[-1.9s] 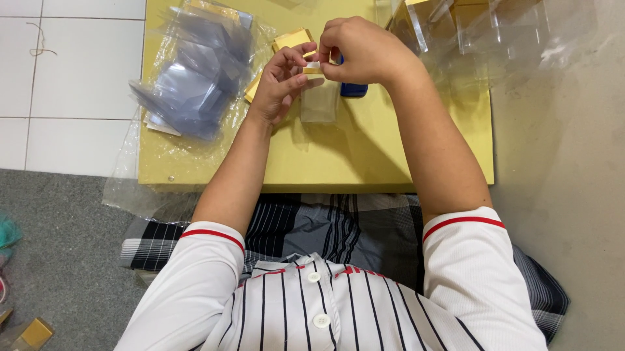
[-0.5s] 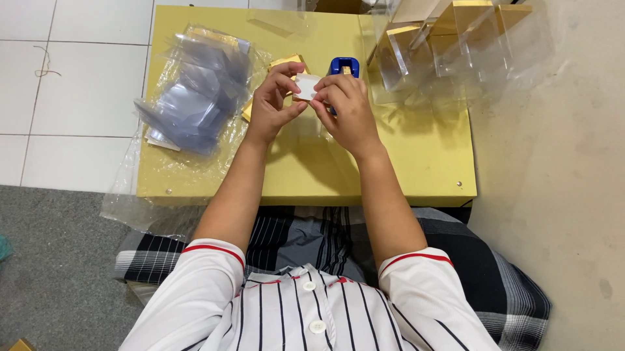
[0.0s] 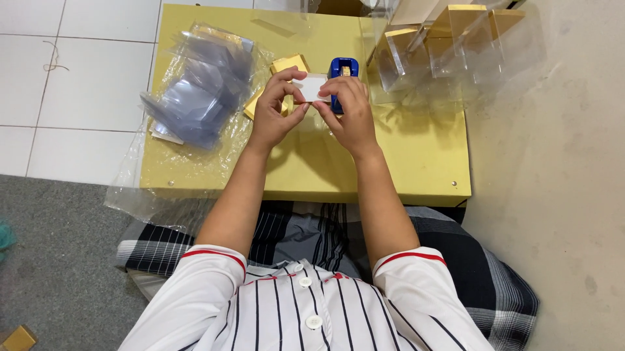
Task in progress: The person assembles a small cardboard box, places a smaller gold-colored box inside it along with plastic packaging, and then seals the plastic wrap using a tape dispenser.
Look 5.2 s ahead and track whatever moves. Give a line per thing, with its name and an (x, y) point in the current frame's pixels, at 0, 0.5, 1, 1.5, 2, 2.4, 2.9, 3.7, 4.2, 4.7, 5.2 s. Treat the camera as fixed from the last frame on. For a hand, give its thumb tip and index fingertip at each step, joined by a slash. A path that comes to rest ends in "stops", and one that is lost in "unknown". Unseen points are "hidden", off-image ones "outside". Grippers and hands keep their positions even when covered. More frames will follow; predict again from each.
clear plastic box with gold cardboard base: (312, 102) (309, 102) (308, 104) (311, 106) (310, 103) (305, 101) (301, 94) (295, 80) (303, 82) stops
left hand: (310, 105)/(302, 103) (304, 102)/(297, 102) (304, 101)/(297, 101) (307, 105)/(298, 102) (307, 103)/(303, 106) (299, 98)/(297, 100) (290, 92)/(278, 70) (271, 93)/(280, 74) (266, 93)/(283, 82) (282, 97)/(274, 92) (294, 105)/(284, 85)
right hand: (313, 99)/(321, 98) (319, 95)/(322, 99) (317, 95)/(320, 96) (315, 100)/(316, 101) (315, 99)/(319, 100) (310, 97)/(313, 96) (311, 93)/(324, 63) (295, 108)/(313, 69) (296, 108)/(320, 67) (300, 109)/(311, 83) (322, 94)/(315, 103)

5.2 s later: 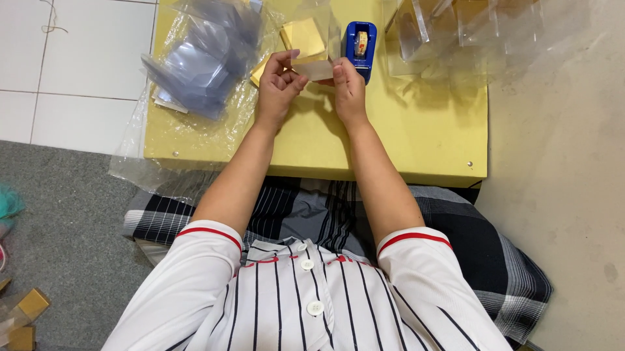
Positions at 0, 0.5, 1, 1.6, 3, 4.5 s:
clear plastic box with gold cardboard base: (314, 51) (308, 49) (308, 51) (310, 48) (311, 46) (324, 24)
left hand: (307, 76)/(296, 54) (299, 72)/(294, 67) (299, 72)/(294, 66) (305, 79)/(293, 51) (310, 75)/(289, 46) (319, 64)/(315, 34)
right hand: (338, 65)/(329, 75) (334, 64)/(348, 38) (332, 65)/(328, 50) (330, 71)/(330, 42) (318, 73)/(330, 43) (344, 51)/(348, 33)

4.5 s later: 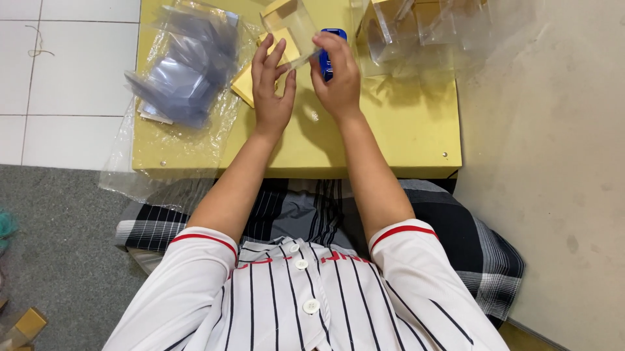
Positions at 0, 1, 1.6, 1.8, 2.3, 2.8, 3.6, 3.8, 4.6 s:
clear plastic box with gold cardboard base: (292, 33) outside (399, 2) (399, 0) (402, 0) outside outside outside (384, 37)
left hand: (292, 70)/(284, 43) (389, 33)/outside (397, 33)/outside (397, 35)/outside (398, 37)/outside (399, 41)/outside (399, 55)/outside (398, 56)/outside (309, 96)/(305, 73)
right hand: (314, 56)/(315, 40) (426, 14)/(421, 6) (438, 15)/(428, 6) (443, 13)/(429, 7) (434, 16)/(432, 9) (429, 16)/(426, 8) (425, 17)/(425, 7) (424, 16)/(424, 8) (320, 60)/(311, 46)

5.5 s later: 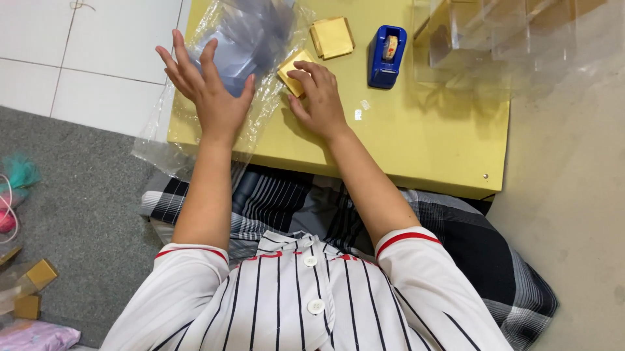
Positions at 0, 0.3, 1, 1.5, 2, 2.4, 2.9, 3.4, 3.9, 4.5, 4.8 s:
clear flat plastic box sheet: hidden hidden hidden (228, 63) (244, 45) (314, 53) (340, 80) (336, 62) (333, 63) (332, 79) (332, 77)
left hand: (251, 71)/(218, 41) (249, 66)/(216, 40) (228, 67)/(207, 39) (221, 72)/(197, 37) (220, 69)/(199, 33) (268, 85)/(254, 52) (332, 88)/(333, 87) (323, 76)/(321, 75) (319, 71)/(320, 72) (324, 77)/(315, 46) (318, 76)/(311, 47)
right hand: (288, 94)/(289, 75) (287, 95)/(286, 73) (290, 92)/(280, 76) (239, 73)/(229, 68) (262, 27)/(259, 37) (337, 32)/(331, 30) (377, 42)/(361, 53) (350, 63)/(382, 32) (336, 72)/(363, 31) (355, 56)/(374, 34) (373, 59)/(358, 40)

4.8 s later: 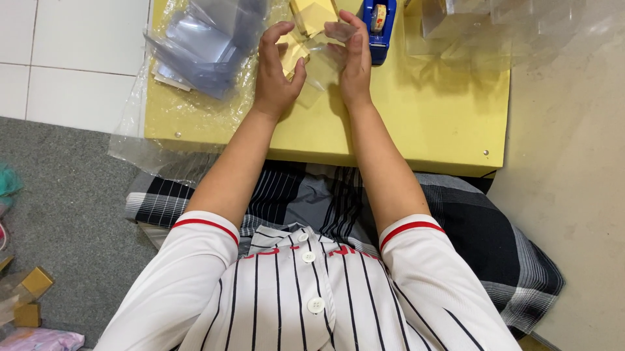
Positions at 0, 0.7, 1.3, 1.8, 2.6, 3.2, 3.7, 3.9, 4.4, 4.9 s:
clear flat plastic box sheet: (315, 59) (317, 59) (314, 61) (317, 69) (317, 60) (314, 66) (324, 70) (326, 66) (319, 62) (321, 60)
left hand: (301, 59)/(290, 27) (289, 59)/(306, 59) (281, 57)/(284, 22) (307, 63)/(298, 29) (294, 57)/(290, 28) (290, 53)/(301, 45) (306, 70)/(309, 35) (309, 77)/(312, 36) (300, 64)/(302, 31) (300, 77)/(309, 36)
right hand: (359, 35)/(341, 15) (367, 29)/(357, 26) (332, 40)/(376, 4) (334, 38)/(329, 36) (332, 36)/(328, 22) (320, 46)/(334, 15) (333, 42)/(343, 12) (338, 40)/(345, 14) (328, 46)/(324, 37) (352, 36)/(332, 55)

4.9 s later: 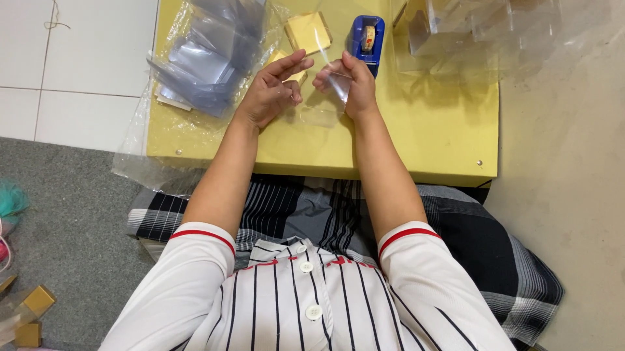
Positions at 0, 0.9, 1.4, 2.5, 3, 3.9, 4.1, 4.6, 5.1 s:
clear flat plastic box sheet: (314, 76) (302, 97) (273, 70) (345, 49) (298, 59) (310, 73) (309, 75) (310, 73) (307, 69)
left hand: (295, 93)/(302, 54) (281, 94)/(291, 84) (247, 51)/(283, 54) (290, 73)/(303, 60) (310, 88)/(284, 34) (302, 75)/(290, 53) (301, 77)/(296, 62) (306, 79)/(298, 75) (305, 79)/(297, 77)
right hand: (344, 53)/(325, 71) (355, 79)/(355, 14) (367, 92)/(349, 36) (358, 46)/(351, 36) (325, 69)/(307, 60) (325, 77)/(339, 45) (325, 79)/(337, 49) (323, 76)/(320, 78) (312, 81)/(318, 84)

